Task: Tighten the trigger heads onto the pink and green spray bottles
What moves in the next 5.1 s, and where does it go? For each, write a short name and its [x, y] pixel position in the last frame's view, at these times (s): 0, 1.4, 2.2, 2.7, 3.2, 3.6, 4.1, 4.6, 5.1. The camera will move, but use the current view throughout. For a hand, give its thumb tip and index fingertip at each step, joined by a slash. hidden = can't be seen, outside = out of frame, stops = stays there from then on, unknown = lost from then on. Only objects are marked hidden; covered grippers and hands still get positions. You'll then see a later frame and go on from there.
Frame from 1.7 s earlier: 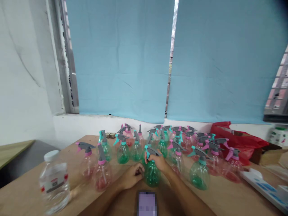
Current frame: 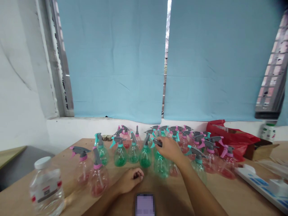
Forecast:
pink spray bottle with pink trigger: [174, 166] [173, 162] [171, 173] [152, 171] [150, 171] [149, 172] [149, 173] stops
right hand: [157, 145]/[158, 145] [171, 141]/[171, 140] [168, 151]/[169, 152] [149, 149]/[147, 148] [144, 152]/[143, 149] [143, 156]/[139, 152] [144, 155]/[142, 156] [146, 158]/[142, 157] [148, 159]/[143, 160]

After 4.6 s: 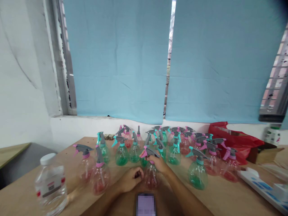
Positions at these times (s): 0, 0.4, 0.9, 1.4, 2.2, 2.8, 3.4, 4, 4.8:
pink spray bottle with pink trigger: [151, 173] [151, 174] [151, 174] [151, 173] [151, 173] [151, 173] [151, 173] [153, 171] [175, 163]

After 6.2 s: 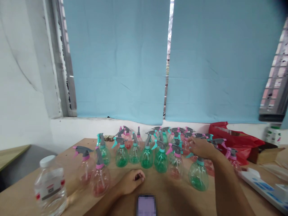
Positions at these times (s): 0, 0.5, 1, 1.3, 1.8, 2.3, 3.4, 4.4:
green spray bottle with teal trigger: [198, 174] [199, 176] [169, 177] [157, 175] [154, 174] [151, 173] [143, 171] [152, 172]
right hand: [191, 148]/[188, 144] [195, 154]/[192, 157] [172, 163]/[165, 164] [159, 162]/[151, 168] [161, 166]/[152, 146] [155, 160]/[150, 154] [141, 161]/[142, 152] [148, 159]/[143, 155]

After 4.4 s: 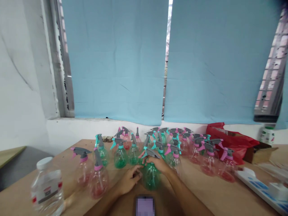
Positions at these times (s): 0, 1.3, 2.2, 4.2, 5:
green spray bottle with teal trigger: [151, 173] [154, 175] [153, 177] [189, 168] [195, 175]
left hand: [142, 174]/[145, 168] [144, 178]/[145, 177] stops
right hand: [147, 160]/[142, 156] [150, 162]/[143, 158] [148, 164]/[146, 166] [188, 149]/[190, 150] [197, 156]/[194, 156]

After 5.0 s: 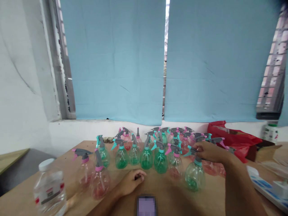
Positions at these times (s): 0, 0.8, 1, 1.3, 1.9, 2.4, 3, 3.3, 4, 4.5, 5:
green spray bottle with teal trigger: [161, 161] [161, 161] [161, 161] [161, 161] [158, 162] [154, 171] [153, 176] stops
right hand: [198, 155]/[195, 155] [187, 142]/[185, 140] [169, 141]/[167, 138] [159, 149]/[154, 139] [154, 152]/[149, 148] [150, 152]/[147, 145] [145, 163]/[141, 155] [146, 162]/[141, 160] stops

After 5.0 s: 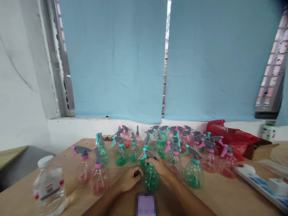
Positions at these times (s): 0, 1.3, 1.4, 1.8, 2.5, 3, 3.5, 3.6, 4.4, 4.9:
green spray bottle with teal trigger: [151, 175] [152, 176] [152, 176] [151, 174] [159, 159] stops
pink spray bottle with pink trigger: [175, 163] [175, 163] [175, 163] [175, 163] [175, 163] [175, 163] [175, 163] [175, 163] [176, 163] [157, 175]
right hand: [146, 160]/[141, 159] [148, 163]/[143, 162] [148, 162]/[142, 160] [149, 156]/[147, 153] [158, 142]/[157, 140] [158, 144]/[157, 144] [160, 142]/[160, 144] [161, 139]/[162, 141] [171, 148]/[168, 147] [157, 153]/[156, 153]

